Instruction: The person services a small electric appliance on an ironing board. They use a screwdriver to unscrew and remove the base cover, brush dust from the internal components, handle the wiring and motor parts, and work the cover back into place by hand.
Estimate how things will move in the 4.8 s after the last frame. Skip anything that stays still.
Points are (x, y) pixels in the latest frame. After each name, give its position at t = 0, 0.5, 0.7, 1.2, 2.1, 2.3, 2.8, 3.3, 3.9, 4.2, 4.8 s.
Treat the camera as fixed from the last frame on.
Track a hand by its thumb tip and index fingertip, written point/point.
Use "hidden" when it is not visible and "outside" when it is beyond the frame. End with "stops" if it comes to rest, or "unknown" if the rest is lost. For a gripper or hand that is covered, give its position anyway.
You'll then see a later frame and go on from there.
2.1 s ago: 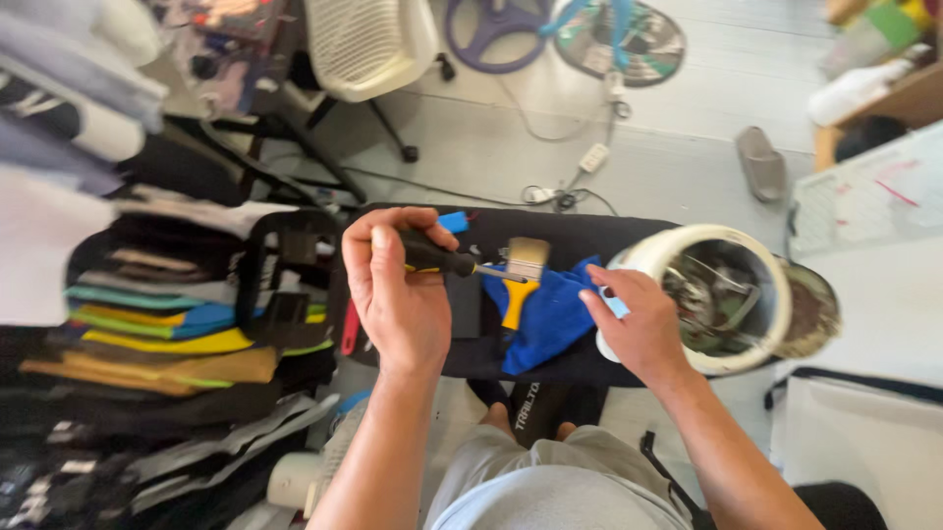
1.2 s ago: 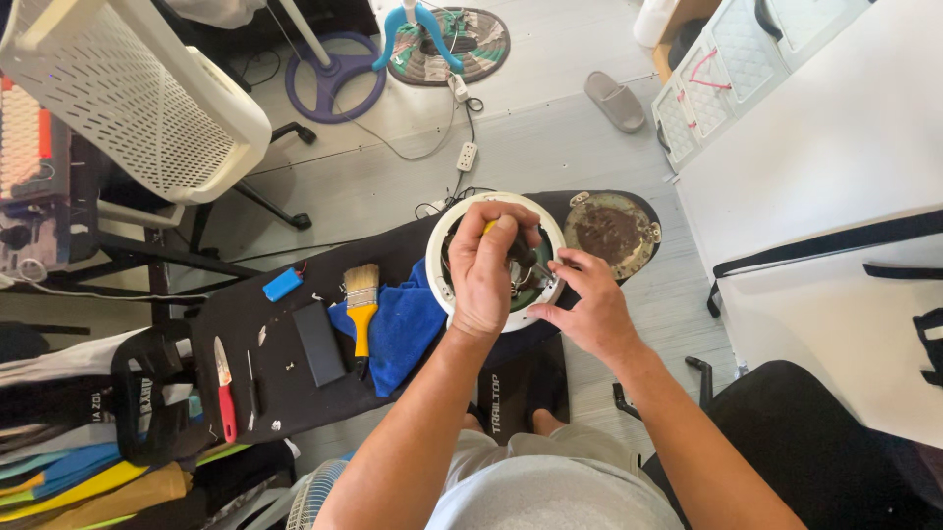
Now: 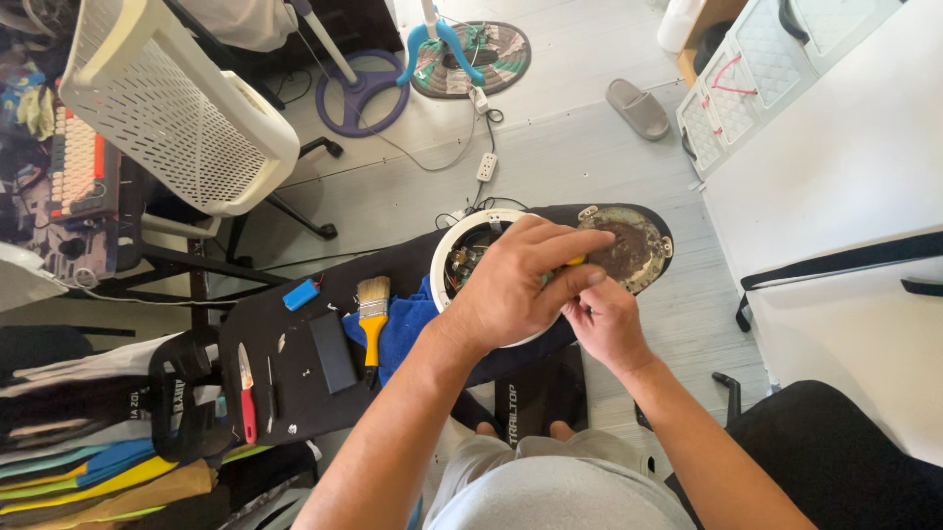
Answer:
left hand: (588, 277)/(603, 239) (566, 296)/(598, 251) (583, 299)/(597, 272) (586, 294)/(595, 265) (610, 227)/(604, 232) (611, 279)/(632, 261) (618, 265)/(609, 228) (591, 282)/(611, 241) (600, 284)/(581, 240) (619, 274)/(570, 214) (616, 277)/(565, 242)
right hand: (560, 295)/(575, 297) (561, 292)/(563, 290) (571, 292)/(571, 294) (566, 305)/(562, 284) (553, 305)/(543, 267) (553, 321)/(543, 268) (561, 295)/(560, 282) (573, 292)/(575, 295) (563, 291)/(564, 286) (568, 285)/(571, 286) (565, 285)/(573, 285)

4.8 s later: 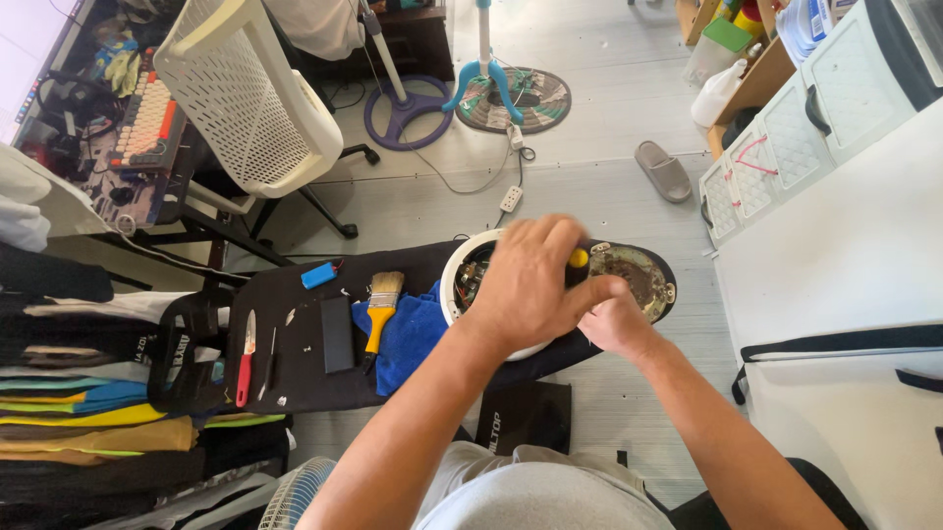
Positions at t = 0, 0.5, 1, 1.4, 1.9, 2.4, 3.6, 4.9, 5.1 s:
black and yellow screwdriver: (576, 264) (577, 265) (580, 267) (583, 268) (569, 260) (574, 268) (583, 261) (590, 276) (597, 276)
left hand: (615, 286)/(576, 249) (617, 288)/(555, 264) (620, 278)/(551, 281) (608, 296)/(593, 251) (600, 277)/(589, 218) (614, 278)/(583, 248) (602, 260)/(606, 234) (619, 285)/(618, 257) (624, 286)/(619, 264)
right hand: (567, 305)/(574, 306) (562, 309)/(570, 309) (559, 309)/(577, 312) (567, 310)/(569, 305) (564, 308)/(568, 310) (569, 305)/(567, 295) (566, 323)/(561, 302) (547, 311)/(542, 285) (549, 306)/(544, 281)

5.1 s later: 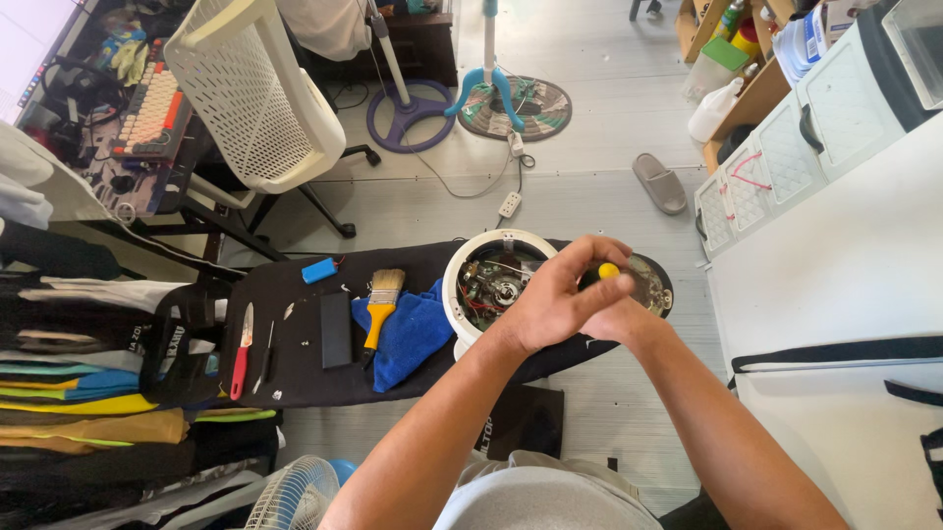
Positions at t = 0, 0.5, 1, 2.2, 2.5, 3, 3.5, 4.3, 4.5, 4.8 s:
black and yellow screwdriver: (601, 275) (597, 279) (586, 269) (258, 355) (287, 342) (296, 330) (288, 330) stops
yellow-handled paintbrush: (382, 308) (382, 308) (382, 308) (382, 308) (382, 308) (382, 308) (383, 306) (379, 268) (406, 258) (499, 230)
left hand: (627, 285)/(623, 265) (631, 293)/(612, 261) (612, 276)/(612, 258) (260, 383)/(244, 384) (292, 357)/(275, 356) (304, 354)/(287, 352) (294, 361)/(273, 347) (392, 308)/(374, 288) (405, 281)/(391, 271) (495, 254)/(484, 249)
right hand: (549, 308)/(545, 282) (552, 306)/(548, 278) (547, 306)/(542, 280) (332, 340)/(338, 334) (312, 334)/(314, 331) (301, 329)/(304, 325) (381, 315)/(412, 275) (386, 277)/(407, 272) (450, 272)/(461, 268) (586, 271)/(584, 259)

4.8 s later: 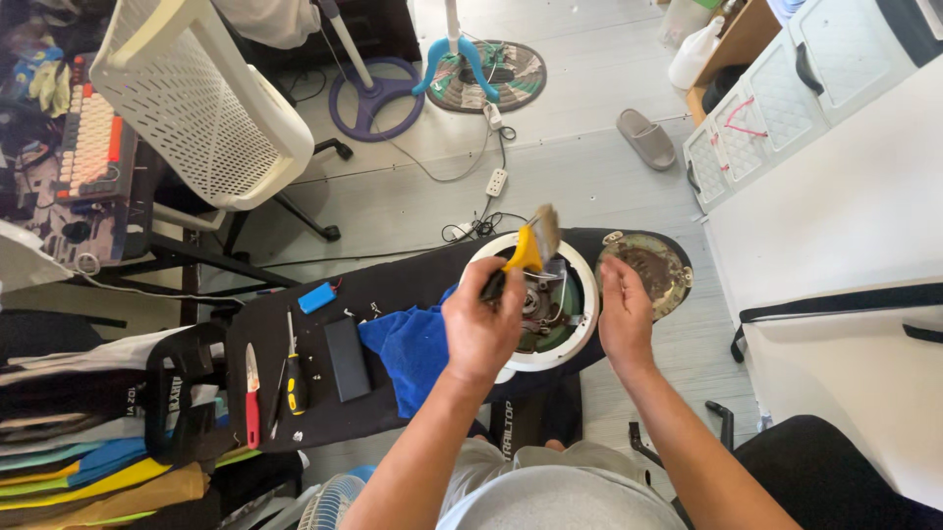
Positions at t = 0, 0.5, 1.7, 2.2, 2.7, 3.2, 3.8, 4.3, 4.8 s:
yellow-handled paintbrush: (526, 252) (574, 292) (524, 266) (563, 257) (500, 323) (503, 320) (563, 284) (535, 260) (515, 243)
left hand: (520, 274)/(507, 269) (569, 311)/(556, 309) (515, 272)/(498, 273) (551, 272)/(538, 272) (495, 312)/(481, 316) (496, 316)/(485, 321) (545, 288)/(541, 284) (531, 279)/(523, 273) (512, 274)/(501, 272)
right hand: (612, 269)/(607, 253) (618, 268)/(605, 255) (570, 268)/(564, 241) (571, 269)/(565, 239) (571, 271)/(565, 244) (591, 260)/(590, 240) (636, 292)/(595, 279) (617, 288)/(593, 272) (583, 284)/(596, 261)

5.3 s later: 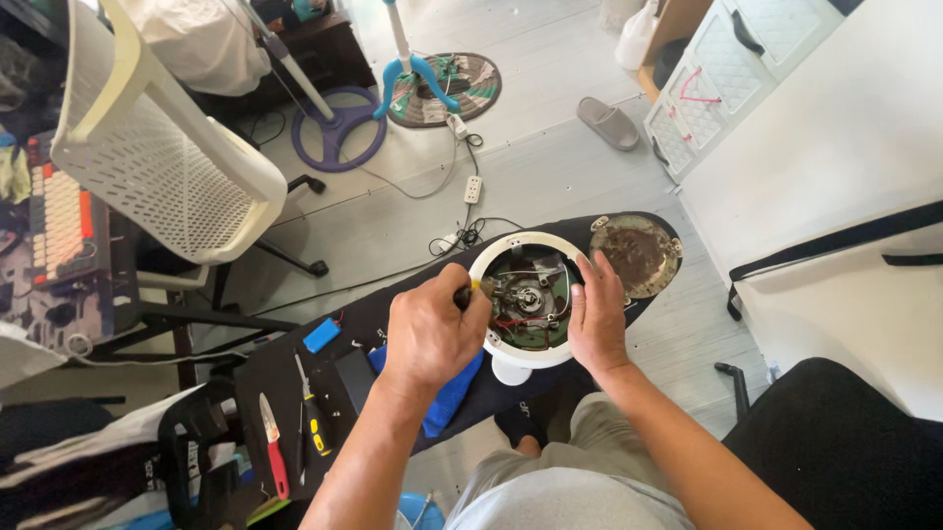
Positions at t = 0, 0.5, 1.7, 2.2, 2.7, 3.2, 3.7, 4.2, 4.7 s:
yellow-handled paintbrush: (473, 290) (566, 352) (500, 248) (495, 274) (559, 332) (487, 296) (542, 296) (568, 306) (585, 326)
left hand: (478, 296)/(464, 299) (554, 358)/(543, 360) (519, 266)/(510, 276) (511, 287)/(497, 293) (546, 339)/(538, 346) (499, 306)/(490, 325) (526, 296)/(523, 298) (546, 293)/(540, 297) (567, 316)/(558, 315)
right hand: (575, 284)/(581, 253) (606, 265)/(583, 253) (586, 279)/(583, 248) (572, 337)/(564, 290) (586, 368)/(591, 250) (583, 364)/(602, 248) stops

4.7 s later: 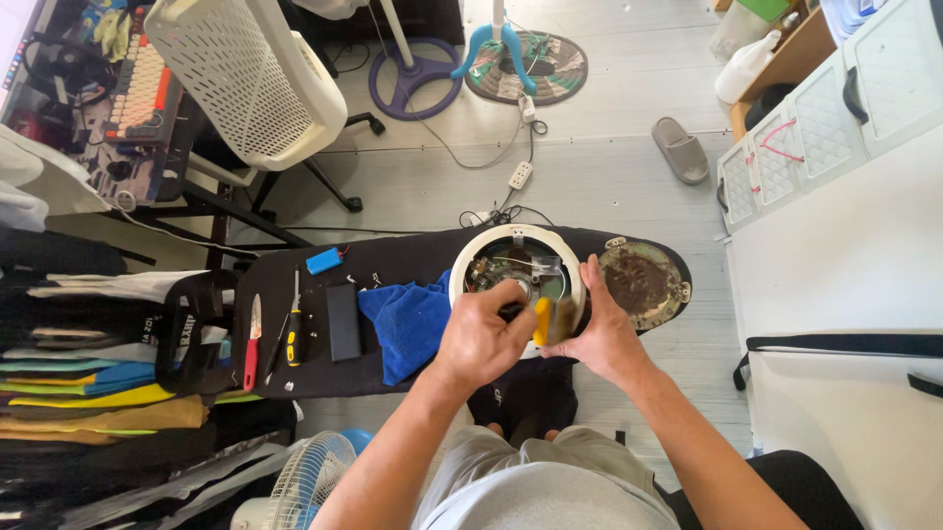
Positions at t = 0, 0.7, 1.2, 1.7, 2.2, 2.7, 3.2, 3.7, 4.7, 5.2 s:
black and yellow screwdriver: (293, 325) (293, 325) (293, 325) (293, 325) (296, 323) (288, 333) (304, 308) (376, 275) (408, 244) (412, 221)
yellow-handled paintbrush: (544, 321) (451, 293) (400, 304) (416, 301) (416, 301) (416, 301) (416, 301) (416, 301) (416, 301) hidden
small silver screw: hidden hidden hidden hidden hidden hidden hidden (529, 276) (523, 237) (516, 225)
left hand: (527, 305)/(521, 302) (444, 304)/(437, 309) (410, 348)/(405, 328) (421, 371)/(422, 347) (311, 336)/(287, 327) (295, 353)/(282, 344) (287, 331)/(280, 324) (338, 273)/(335, 260) (370, 242)/(360, 235) (382, 214)/(375, 205)
right hand: (543, 357)/(597, 255) (520, 360)/(522, 265) (453, 362)/(441, 322) (399, 367)/(390, 343) (333, 324)/(332, 323) (320, 327)/(320, 320) (364, 319)/(367, 308) (532, 280)/(535, 270) (524, 238)/(529, 230) (520, 231)/(516, 212)

